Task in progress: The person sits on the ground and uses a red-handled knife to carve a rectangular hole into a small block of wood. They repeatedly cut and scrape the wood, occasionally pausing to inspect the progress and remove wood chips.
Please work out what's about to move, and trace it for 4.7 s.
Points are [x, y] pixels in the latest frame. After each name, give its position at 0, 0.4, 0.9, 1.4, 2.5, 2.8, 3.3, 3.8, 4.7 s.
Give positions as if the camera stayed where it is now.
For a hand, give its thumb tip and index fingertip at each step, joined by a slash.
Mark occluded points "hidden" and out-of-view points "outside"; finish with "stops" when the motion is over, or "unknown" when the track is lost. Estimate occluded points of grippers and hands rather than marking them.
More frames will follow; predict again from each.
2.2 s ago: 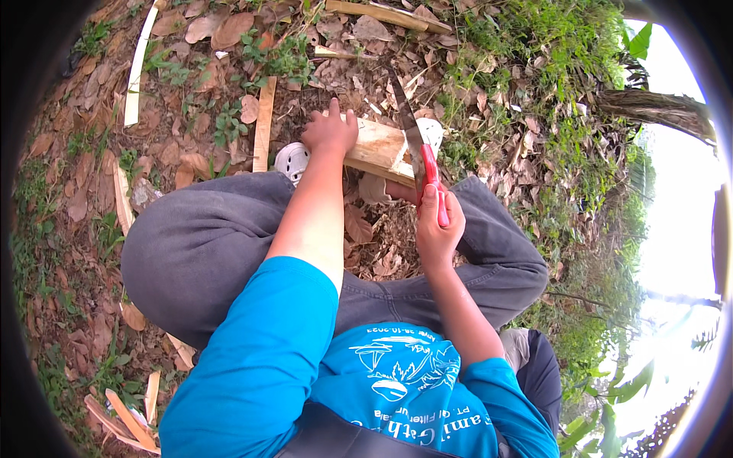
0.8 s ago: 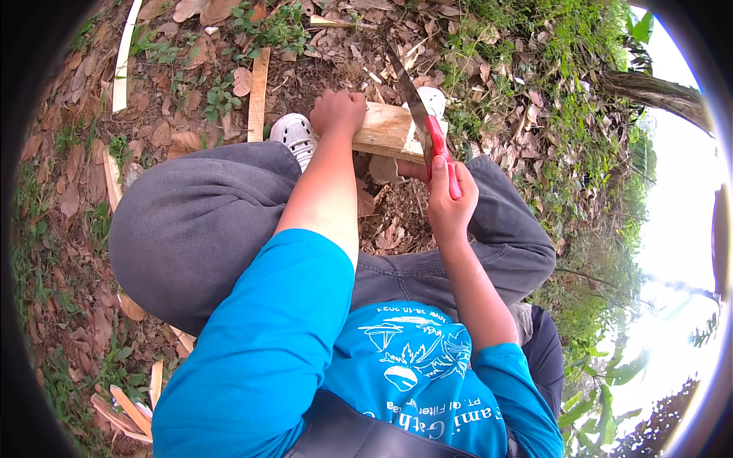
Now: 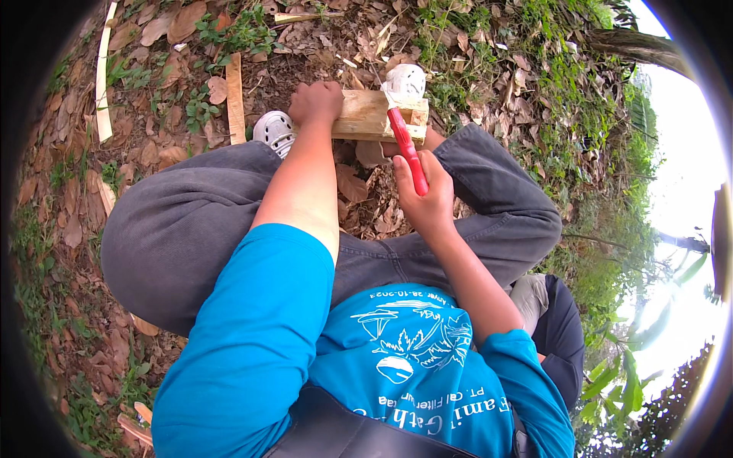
notched wooden block: [366, 114] [366, 115] [367, 111] [367, 114] [359, 92] [359, 92] [359, 87] [359, 104] [354, 98]
red-handled hand saw: [395, 117] [410, 138] [397, 96] [418, 150] [400, 88] [404, 78] [466, 108] [437, 132] [414, 108]
left hand: [327, 83]/[320, 89] [327, 83]/[318, 89] [327, 83]/[319, 88] [325, 83]/[317, 88] [325, 79]/[316, 88] [352, 89]/[318, 82] [359, 118]/[340, 73] [353, 121]/[348, 69] [350, 69]/[315, 70]
right hand: [396, 160]/[412, 174] [417, 190]/[431, 207] [399, 129]/[413, 151] [427, 206]/[435, 220] [409, 120]/[420, 136] [422, 113]/[426, 129] [500, 161]/[486, 168] [457, 178]/[448, 193] [444, 149]/[446, 152]

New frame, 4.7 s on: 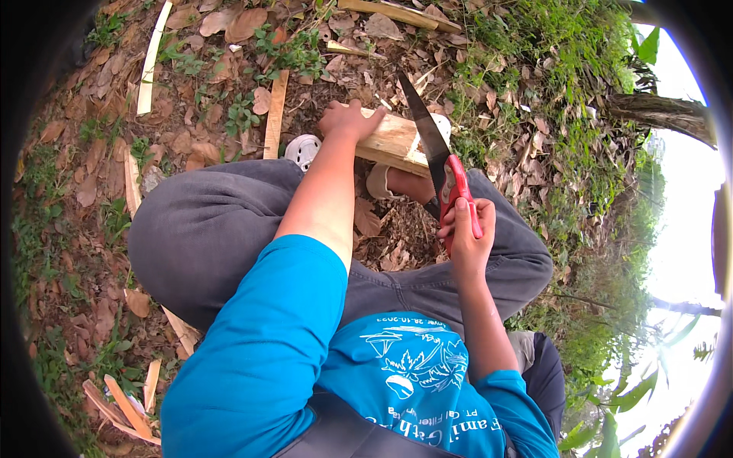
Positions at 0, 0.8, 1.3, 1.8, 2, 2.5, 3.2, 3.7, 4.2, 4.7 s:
notched wooden block: [384, 137] [389, 136] [390, 141] [388, 141] [387, 143] [392, 143] [387, 142] [400, 104] outside [599, 64]
red-handled hand saw: [440, 158] [428, 134] [440, 188] [418, 123] [422, 141] [428, 157] [573, 229] [512, 259] hidden hidden
left hand: [385, 110]/[353, 104] [379, 108]/[353, 106] [370, 106]/[349, 105] [368, 108]/[357, 108] [367, 106]/[364, 111] [368, 107]/[367, 115] [399, 132]/[380, 98] [385, 127]/[374, 77] [492, 10]/outside [614, 133]/outside
right hand: [460, 200]/[461, 203] [434, 169]/[444, 144] [451, 245]/[464, 209] [420, 153]/[431, 126] [426, 182]/[437, 153] [431, 201]/[443, 171] [585, 305]/[589, 273] [498, 270]/[504, 257] [424, 247]/[426, 242] [612, 217]/[610, 173]

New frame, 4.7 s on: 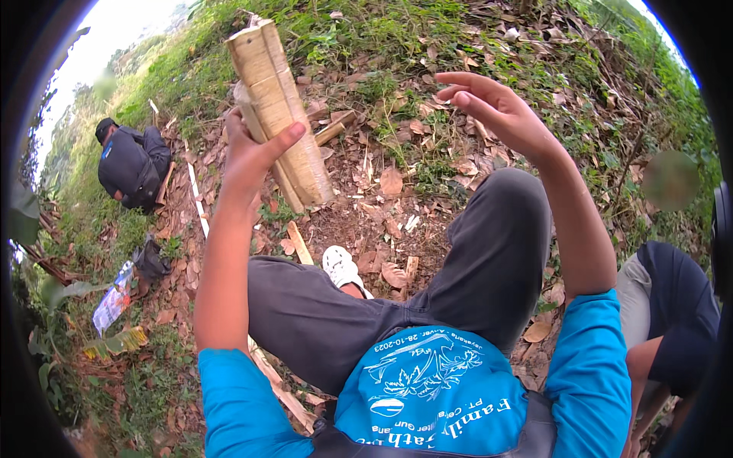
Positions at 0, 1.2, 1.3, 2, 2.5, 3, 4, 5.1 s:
notched wooden block: [281, 114] [382, 124] [375, 117] [356, 116] [373, 108] [322, 86] [236, 93] [208, 117]
left hand: [304, 126]/[257, 107] [199, 109]/[218, 75] [229, 102]/[252, 81] [361, 147]/[326, 114] [346, 157]/[335, 108] [280, 111]/[250, 71] [274, 100]/[216, 100] [230, 109]/[185, 109]
right hand: [458, 105]/[445, 81] [384, 141]/[391, 127] [380, 124]/[383, 128] [376, 98]/[373, 116] [392, 98]/[399, 92] [378, 116]/[379, 101] [360, 142]/[363, 112] [366, 146]/[363, 126]

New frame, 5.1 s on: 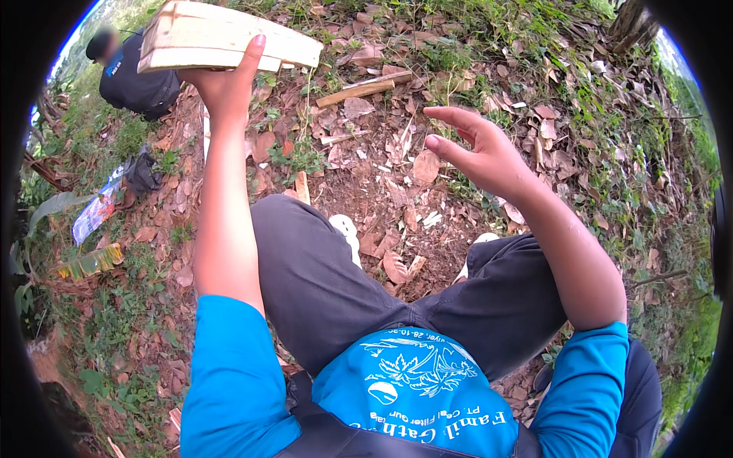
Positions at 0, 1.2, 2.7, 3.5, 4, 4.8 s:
notched wooden block: [229, 40] [217, 55] [324, 31] [326, 26] [308, 45] [378, 120]
left hand: [260, 36]/[202, 25] [229, 40]/[201, 35] [286, 20]/[320, 22] [287, 20]/[323, 16] [261, 38]/[301, 44] [357, 182]/[337, 97]
right hand: [426, 141]/[426, 111] [409, 157]/[407, 138] [378, 99]/[385, 107] [390, 36]/[382, 40] [389, 66]/[413, 42] [396, 114]/[425, 102]

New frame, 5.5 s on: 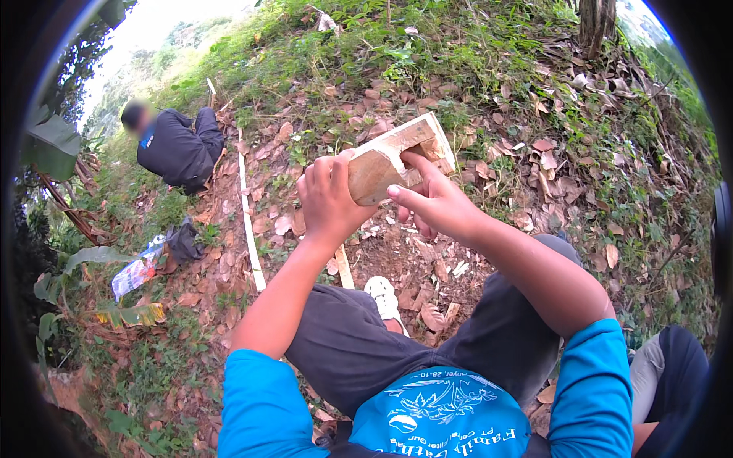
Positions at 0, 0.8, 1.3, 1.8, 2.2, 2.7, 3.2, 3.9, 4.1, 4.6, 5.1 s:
notched wooden block: [389, 160] [374, 149] [404, 143] [422, 154] [398, 203] [396, 253] [394, 254] [394, 247] [393, 243] [391, 239] [398, 235]
left hand: [373, 198]/[348, 152] [367, 174]/[355, 133] [389, 166]/[385, 123] [412, 174]/[408, 130] [387, 226]/[387, 179] [395, 266]/[389, 231] [390, 265]/[382, 242] [391, 260]/[385, 234] [388, 256]/[386, 233] [386, 244]/[383, 224] [402, 246]/[392, 221]
right hand: [391, 189]/[407, 156] [396, 158]/[398, 155] [424, 155]/[418, 157] [448, 190]/[453, 160] [623, 169]/[607, 167] [544, 320]/[544, 324] [541, 330]/[542, 332] [543, 341]/[546, 339] [544, 344]/[547, 341] [578, 335]/[580, 325] [634, 182]/[632, 156]

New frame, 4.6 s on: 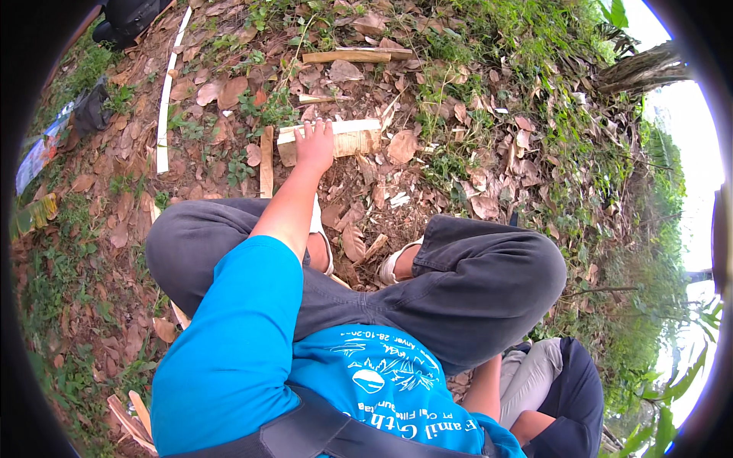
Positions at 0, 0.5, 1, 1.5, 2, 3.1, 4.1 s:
notched wooden block: [330, 141] [339, 139] [328, 147] [334, 146] [334, 148] [336, 145] [346, 145]
red-handled hand saw: hidden [602, 181] [484, 175] [479, 196] [439, 195] [452, 193] [410, 187]
left hand: [323, 145]/[327, 121] [341, 153]/[337, 122] [340, 167]/[335, 148] [352, 182]/[347, 153] [348, 160]/[334, 132] [336, 157]/[326, 134] [347, 155]/[333, 134]
right hand: [497, 309]/[498, 299] [630, 230]/[636, 208] [514, 191]/[509, 165] [497, 197]/[490, 174] [452, 232]/[456, 203] [459, 232]/[463, 203] [427, 230]/[431, 204]

